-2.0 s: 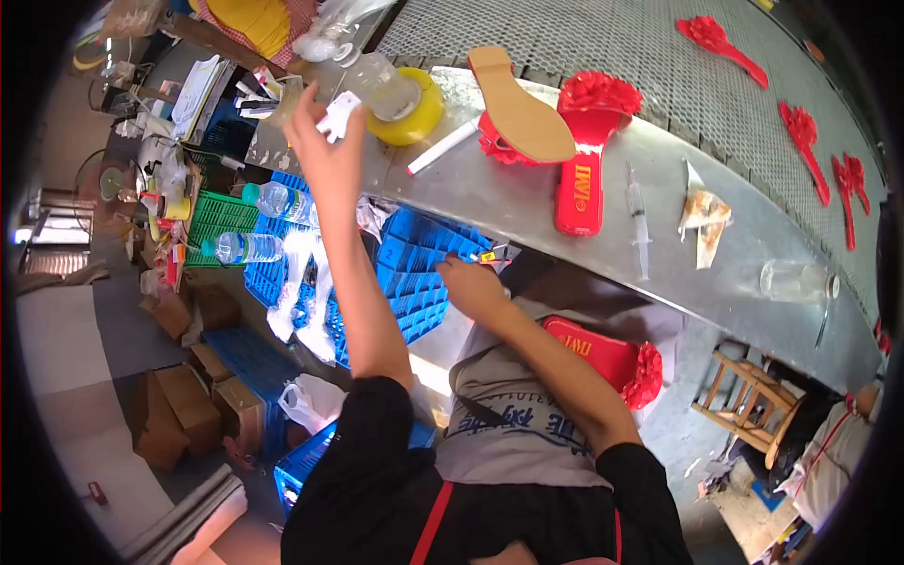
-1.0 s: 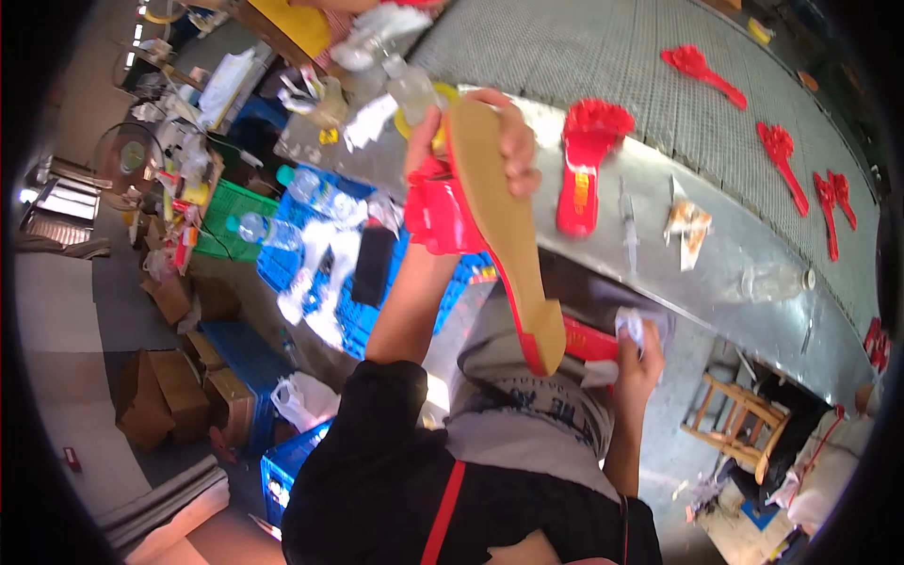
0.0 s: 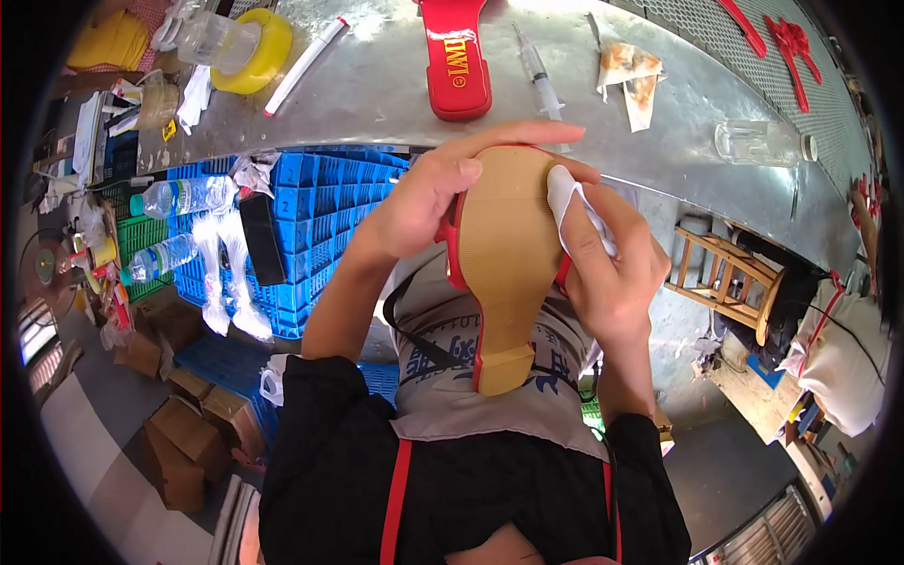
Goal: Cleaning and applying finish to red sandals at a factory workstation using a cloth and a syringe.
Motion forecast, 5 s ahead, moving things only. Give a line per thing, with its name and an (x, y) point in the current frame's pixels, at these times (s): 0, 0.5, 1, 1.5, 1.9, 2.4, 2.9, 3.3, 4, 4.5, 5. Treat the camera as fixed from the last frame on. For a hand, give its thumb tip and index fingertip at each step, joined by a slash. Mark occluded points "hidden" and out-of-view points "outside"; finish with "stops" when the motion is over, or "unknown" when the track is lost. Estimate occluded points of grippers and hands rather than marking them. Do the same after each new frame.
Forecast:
red flower sandal with tan sole: (506, 261) (511, 278) (505, 277) (494, 284) (491, 284) (504, 296) (497, 254) (499, 261) (505, 259) (485, 259) (502, 261)
white wiping cloth: (572, 205) (551, 215) (555, 215) (525, 214) (553, 211) (497, 221) (573, 217) (561, 209) (546, 184) (578, 251) (544, 185)
left hand: (479, 137)/(563, 134) (476, 141)/(582, 177) (424, 179)/(552, 166) (424, 204)/(544, 170) (399, 206)/(530, 167) (406, 156)/(558, 165) (384, 104)/(524, 131) (426, 109)/(538, 145) (421, 135)/(520, 153) (370, 114)/(494, 138) (416, 113)/(513, 140)
right hand: (566, 224)/(565, 187) (573, 238)/(559, 209) (567, 238)/(559, 217) (557, 245)/(538, 206) (566, 235)/(549, 207) (520, 265)/(504, 229) (577, 252)/(564, 210) (561, 238)/(551, 202) (552, 223)/(543, 181) (584, 268)/(568, 233) (547, 201)/(544, 163)

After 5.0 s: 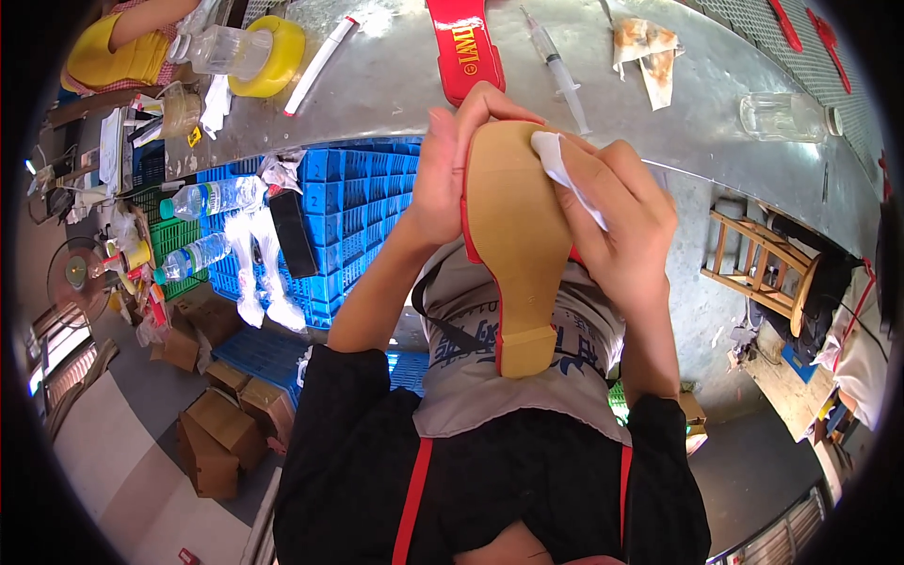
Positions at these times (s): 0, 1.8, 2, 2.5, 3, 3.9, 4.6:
red flower sandal with tan sole: (518, 246) (531, 271) (528, 256) (538, 251) (533, 243) (485, 95) outside
white wiping cloth: (561, 167) (590, 235) (584, 209) (593, 187) (546, 171) (690, 252) (679, 268)
left hand: (420, 103)/(527, 123) (425, 225)/(567, 176) (440, 184)/(562, 156) (447, 115)/(577, 139) (446, 110)/(575, 129) outside outside
right hand: (566, 183)/(558, 144) (601, 261)/(593, 217) (605, 236)/(591, 195) (602, 221)/(582, 178) (572, 210)/(546, 170) (677, 248)/(673, 226) (674, 276)/(663, 252)

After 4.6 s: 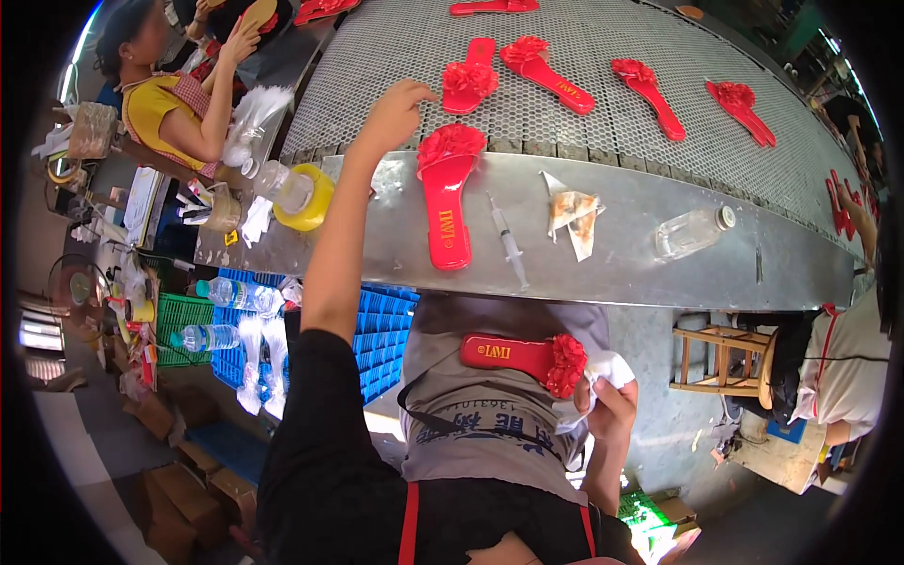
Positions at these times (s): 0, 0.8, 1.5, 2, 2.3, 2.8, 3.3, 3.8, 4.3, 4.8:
white wiping cloth: (605, 373) (462, 329) (319, 153) (251, 147) (281, 165) (273, 162) (363, 244) (519, 324) (544, 361) (554, 354)
clear plastic bottle: (281, 185) (281, 185) (281, 185) (276, 169) (282, 238) (279, 206) (280, 168) (281, 181) stops
left hand: (420, 114)/(438, 105) (453, 300)/(450, 300) (338, 232)/(328, 228) (303, 169)/(281, 162) (300, 222)/(304, 206) (305, 222)/(294, 195) (296, 169)/(273, 154) (294, 176)/(271, 166) (289, 263)/(269, 253) (399, 352)/(388, 349)
right hand: (600, 380)/(591, 364) (460, 356)/(461, 353) (314, 165)/(311, 160) (271, 143)/(255, 141) (297, 165)/(286, 164) (289, 182)/(281, 171) (368, 269)/(359, 249) (516, 335)/(509, 321) (544, 371)/(537, 362) (554, 355)/(546, 348)

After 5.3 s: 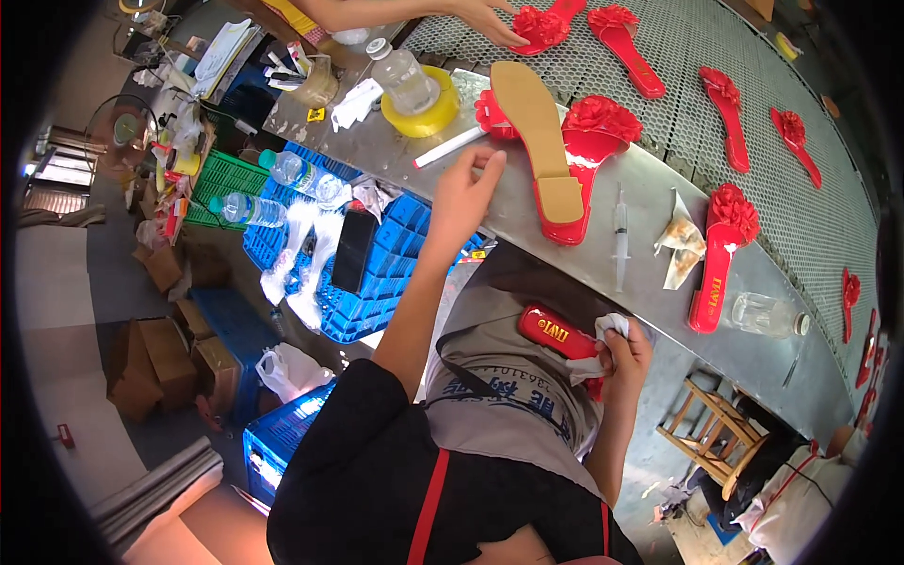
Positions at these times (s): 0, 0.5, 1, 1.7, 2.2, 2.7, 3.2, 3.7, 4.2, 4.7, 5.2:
white wiping cloth: (609, 331) (609, 334) (630, 311) (629, 278) (646, 267) (692, 242) (550, 322) (568, 319) (565, 324) (532, 290) (546, 315)
red flower sandal with tan sole: (534, 138) (532, 137) (568, 185) (604, 238) (622, 241) (605, 324) (555, 355) stops
clear plastic syringe: (620, 239) (620, 239) (620, 239) (620, 239) (620, 239) (620, 239) (620, 239) (620, 239) (604, 226) (751, 404) (770, 381)
left hand: (499, 160)/(497, 162) (530, 136)/(534, 148) (552, 220)/(556, 206) (589, 282)/(579, 262) (609, 273)/(610, 228) (593, 358)/(598, 327) (684, 141)/(674, 123) (670, 186)/(672, 163) (590, 246)/(584, 231) (742, 411)/(743, 392) (789, 354)/(794, 327)
right hand: (610, 333)/(606, 324) (610, 336)/(606, 324) (628, 313)/(627, 300) (631, 275)/(628, 257) (649, 271)/(642, 255) (692, 251)/(690, 236) (550, 325)/(541, 321) (568, 320)/(560, 315) (563, 323)/(556, 317) (538, 301)/(539, 285) (537, 326)/(530, 315)

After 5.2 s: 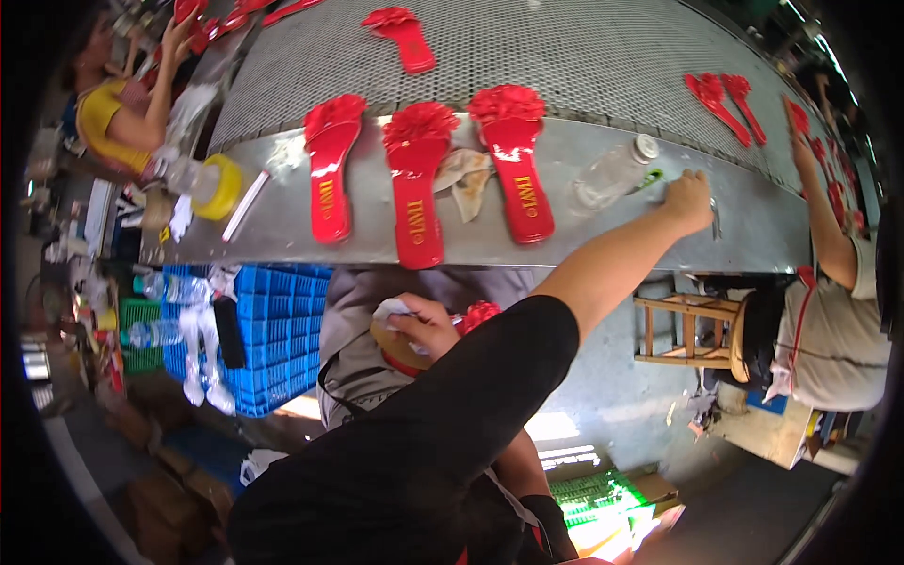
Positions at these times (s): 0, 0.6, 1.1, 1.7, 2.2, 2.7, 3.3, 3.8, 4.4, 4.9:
white wiping cloth: (391, 312) (385, 305) (373, 299) (359, 292) (397, 304) (390, 308) (390, 308) (470, 298) (472, 328) (468, 326)
clear plastic syringe: (679, 243) (693, 218) hidden hidden hidden hidden hidden hidden hidden hidden
brown-stained white rag: (465, 177) (469, 170) (738, 270) (706, 234) (705, 236) (688, 191) (696, 201) (690, 211) stops
left hand: (703, 212)/(692, 185) (458, 163)/(465, 148) (732, 264)/(739, 234) (690, 204)/(673, 188) (698, 238)/(697, 214) (673, 190)/(665, 174) (681, 224)/(674, 206) (483, 442)/(456, 436) (165, 456)/(156, 447) (204, 448)/(185, 436)
right hand: (386, 325)/(378, 319) (384, 308)/(374, 304) (383, 314)/(369, 293) (386, 281)/(386, 288) (394, 319)/(386, 306) (392, 309)/(385, 303) (390, 308)/(382, 302) (480, 290)/(471, 288) (484, 328)/(475, 321) (478, 325)/(474, 324)

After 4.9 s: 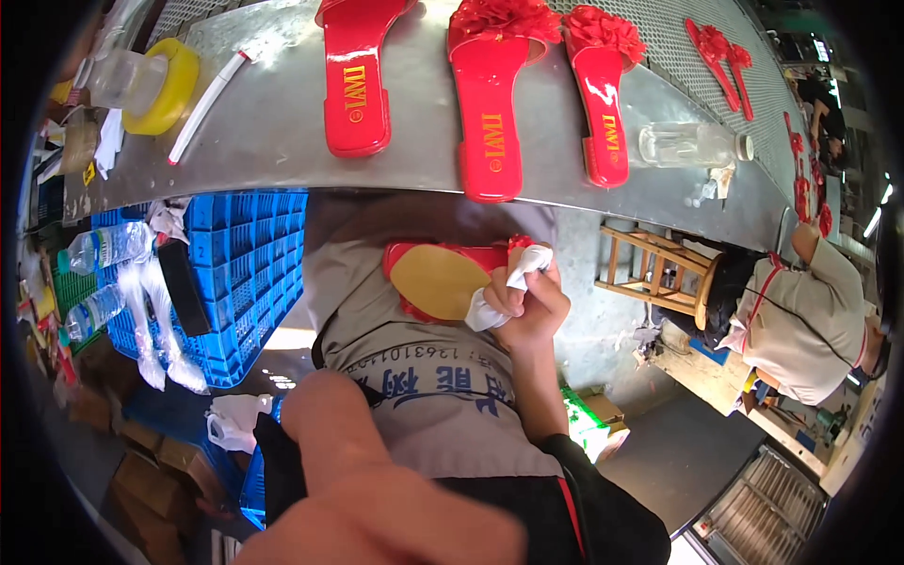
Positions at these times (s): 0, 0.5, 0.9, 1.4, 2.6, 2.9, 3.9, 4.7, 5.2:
white wiping cloth: (523, 271) (517, 283) (531, 298) (439, 326) (482, 330) (475, 327) (521, 255) (623, 309) hidden
red flower sandal with tan sole: (449, 285) (449, 285) (449, 285) (449, 285) (449, 285) (449, 285) (449, 285) (471, 413) (413, 319)
left hand: outside outside (241, 344)/(256, 346) (307, 457)/(319, 455) (302, 415)/(320, 402) (246, 403)/(256, 396) (319, 376)/(332, 380) (424, 432)/(445, 417) (373, 161)/(444, 180)
right hand: (536, 271)/(530, 269) (535, 283)/(528, 279) (549, 301)/(543, 295) (451, 330)/(432, 314) (485, 331)/(474, 322) (481, 338)/(463, 327) (529, 250)/(515, 236) (630, 301)/(624, 293) (488, 278)/(474, 253)

